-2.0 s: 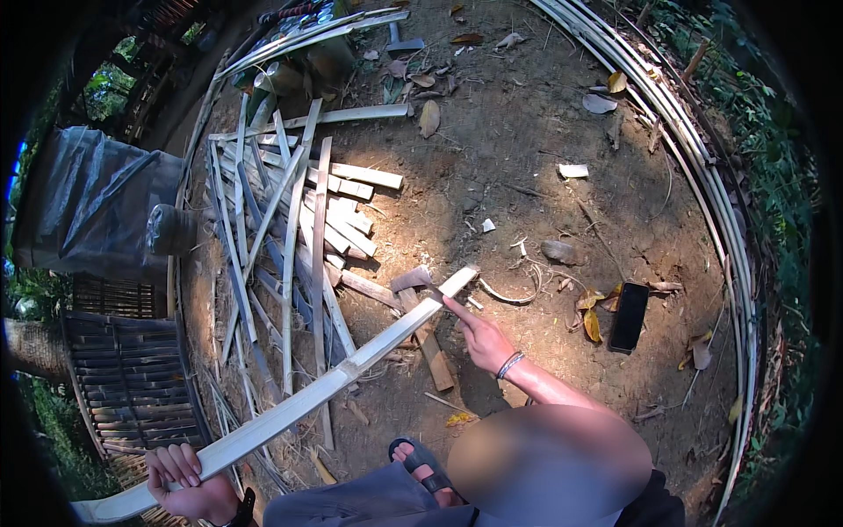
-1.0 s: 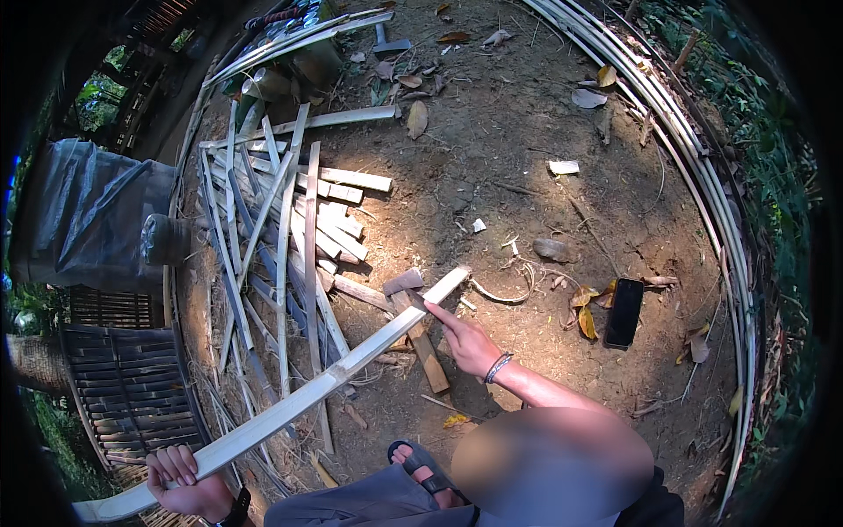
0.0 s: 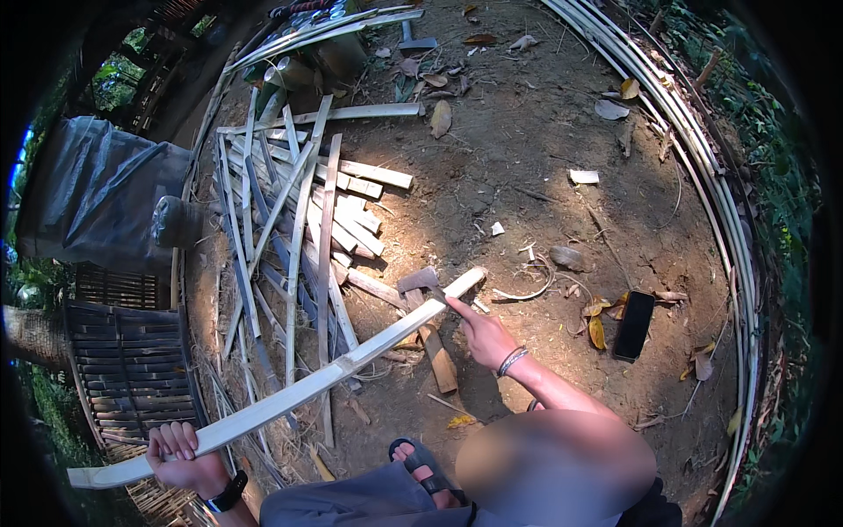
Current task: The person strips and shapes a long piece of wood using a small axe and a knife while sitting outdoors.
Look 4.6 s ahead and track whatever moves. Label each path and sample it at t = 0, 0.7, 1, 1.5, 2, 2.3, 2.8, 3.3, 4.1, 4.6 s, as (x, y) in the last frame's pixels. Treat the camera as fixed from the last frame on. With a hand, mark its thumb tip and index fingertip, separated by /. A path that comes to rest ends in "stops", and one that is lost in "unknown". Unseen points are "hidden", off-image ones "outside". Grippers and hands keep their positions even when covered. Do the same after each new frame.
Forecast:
long pale bamboo strip: (300, 393) (266, 437) (282, 447) (317, 437) (329, 426) (330, 420) (343, 415) (342, 420) (339, 418) (341, 413)
curved knife with yellow handle: (450, 302) (391, 362) (388, 372) (435, 310) (437, 316) (439, 312) (426, 326) (448, 309) (444, 315) (419, 332)
left hand: (150, 431)/(163, 448) (151, 489)/(175, 495) outside/(192, 526) outside outside outside outside outside outside outside
right hand: (467, 321)/(453, 296) (428, 373)/(406, 345) (423, 379)/(398, 348) (446, 339)/(429, 308) (459, 333)/(443, 304) (463, 329)/(447, 302) (458, 339)/(440, 311) (457, 340)/(441, 311) (452, 348)/(438, 317) (448, 345)/(430, 316)

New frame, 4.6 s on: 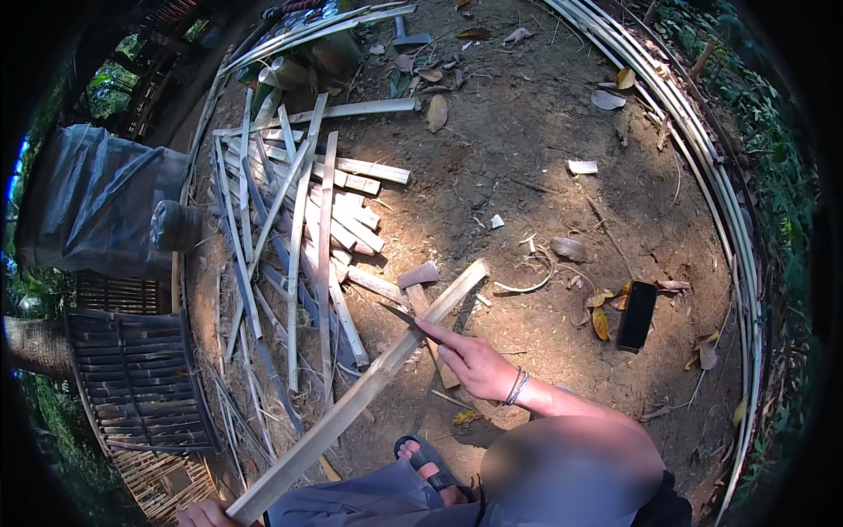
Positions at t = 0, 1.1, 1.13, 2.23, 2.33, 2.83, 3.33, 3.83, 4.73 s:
long pale bamboo strip: (345, 411) (344, 399) (344, 399) (314, 392) (315, 392) (318, 390) (315, 397) (315, 399) (321, 394)
curved knife with yellow handle: (421, 327) (479, 278) (490, 276) (448, 307) (429, 325) (447, 318) (467, 326) (467, 319) (451, 318)
left hand: outside outside outside (162, 489)/(168, 488) (162, 491)/(168, 490) (160, 491)/(166, 489) (163, 496)/(168, 493) (164, 504)/(170, 500) (160, 502)/(168, 503)
right hand: (451, 339)/(432, 311) (486, 291)/(477, 270) (492, 283)/(485, 263) (457, 331)/(446, 305) (445, 345)/(431, 320) (453, 337)/(449, 309) (476, 354)/(480, 324) (475, 337)/(489, 331) (469, 334)/(472, 329)

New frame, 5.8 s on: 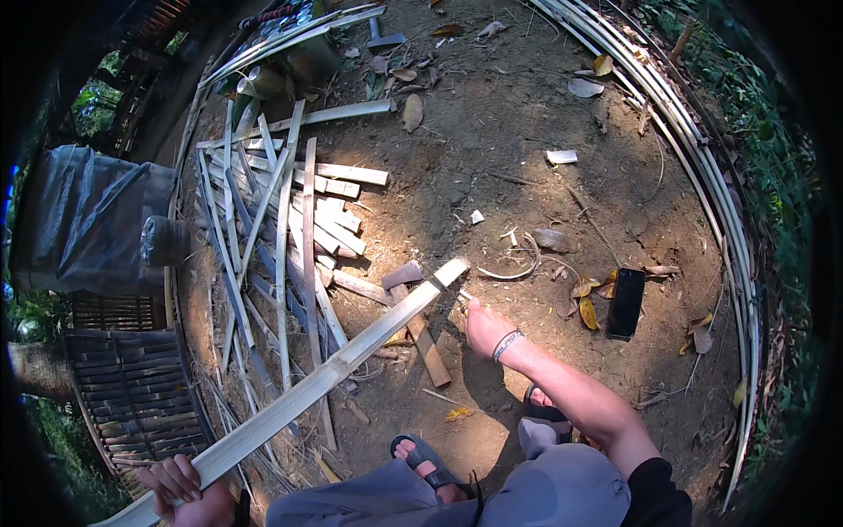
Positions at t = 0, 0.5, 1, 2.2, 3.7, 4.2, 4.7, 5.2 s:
long pale bamboo strip: (298, 398) (250, 443) (232, 450) (141, 350) (48, 302) (86, 362) (135, 360) (233, 446)
curved knife with yellow handle: (460, 299) (510, 293) (522, 314) (522, 314) (522, 314) (522, 314) (525, 288) (463, 323)
small axe with wooden handle: (419, 328) (419, 328) (414, 319) (444, 379) (312, 397) (399, 391) (469, 427) (469, 427)
left hand: (154, 491)/(165, 497) (149, 514)/(164, 512) (147, 480)/(167, 486) (97, 363)/(123, 335) (31, 276)/(56, 299) (54, 333)/(85, 357) (61, 354)/(93, 378) (176, 494)/(202, 493)
right hand: (478, 314)/(483, 309) (525, 320)/(536, 291) (425, 365)/(443, 342) (509, 383)/(534, 364) (441, 321)/(451, 298) (475, 355)/(489, 345) (531, 297)/(542, 272) (468, 339)/(499, 314)

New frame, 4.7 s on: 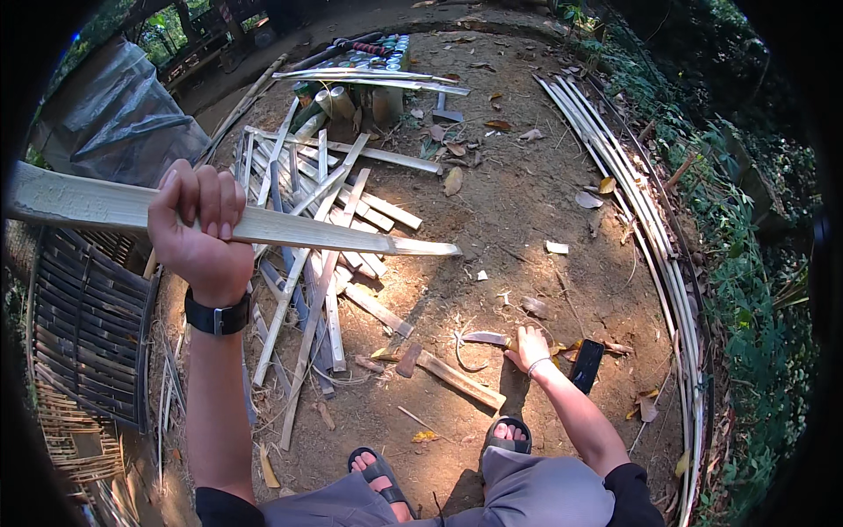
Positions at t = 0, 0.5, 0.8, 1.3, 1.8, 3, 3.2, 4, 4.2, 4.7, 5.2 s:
long pale bamboo strip: (257, 225) (278, 358) (335, 368) (340, 370) (347, 364) (336, 367) (337, 367) (340, 363) (344, 364) (360, 372) (374, 373)
curved knife with yellow handle: (506, 341) (475, 332) (400, 341) (412, 333) (403, 331) (399, 331) (404, 326) (411, 321) (400, 331) (407, 324) (420, 316)
left hand: (172, 167)/(186, 214) (178, 387)/(207, 400) (224, 455)/(248, 457) (201, 440)/(232, 454) (202, 441)/(231, 458) (197, 431)/(221, 448) (204, 437)/(228, 453) (205, 435)/(227, 452) (212, 441)/(231, 452) (266, 506)/(264, 490) (290, 519)/(280, 499)
right hand: (507, 353)/(521, 334) (468, 354)/(494, 341) (403, 359)/(404, 319) (417, 363)/(406, 331) (416, 355)/(403, 324) (411, 355)/(396, 327) (412, 355)/(397, 326) (413, 353)/(398, 324) (411, 358)/(393, 332) (414, 362)/(399, 330) (428, 346)/(415, 310)

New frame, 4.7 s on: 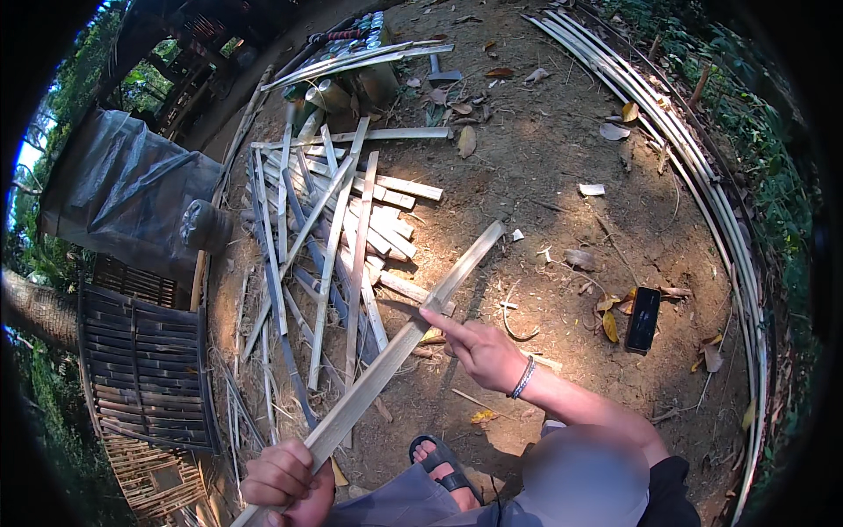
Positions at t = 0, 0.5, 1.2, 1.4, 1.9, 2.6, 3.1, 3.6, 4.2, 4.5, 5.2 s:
long pale bamboo strip: (375, 378) (388, 378) (395, 369) (388, 369) (388, 358) (400, 335) (383, 368) (376, 367) (374, 362) (375, 360) (366, 359)
curved knife with yellow handle: (424, 315) (435, 303) (435, 309) (434, 305) (438, 292) (478, 261) (434, 329) (443, 302) (449, 299) (454, 295) (462, 281)
left hand: (285, 524)/(292, 506) outside/(307, 514) outside/(303, 509) outside/(294, 507) (278, 516)/(277, 498) (256, 510)/(264, 497) outside (195, 525)/(219, 523) (185, 496)/(209, 503) (184, 498)/(210, 504) (173, 471)/(197, 484)
right hand: (450, 348)/(426, 317) (461, 330)/(439, 293) (467, 335)/(447, 302) (460, 333)/(438, 300) (464, 319)/(444, 290) (491, 278)/(478, 255) (462, 335)/(445, 310) (460, 323)/(441, 299) (467, 315)/(451, 294) (474, 313)/(456, 289) (482, 298)/(465, 276)

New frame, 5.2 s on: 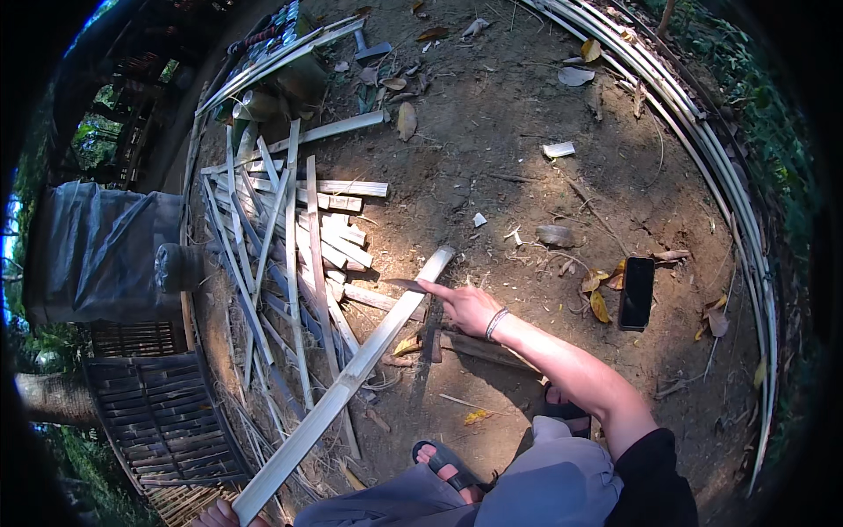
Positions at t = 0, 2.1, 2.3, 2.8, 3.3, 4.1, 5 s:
long pale bamboo strip: (335, 399) (331, 397) (327, 404) (321, 411) (321, 409) (324, 396) (323, 396)
curved knife with yellow handle: (423, 287) (444, 269) (398, 333) (396, 323) (387, 332) (401, 308) (411, 298)
left hand: outside outside (196, 522)/outside (194, 510)/(212, 522) (195, 508)/(214, 521) (197, 493)/(210, 506) (194, 489)/(207, 502)
right hand: (448, 302)/(425, 280) (453, 296)/(436, 274) (421, 346)/(399, 324) (418, 344)/(399, 318) (411, 347)/(390, 323) (427, 325)/(404, 304) (441, 315)/(414, 293)

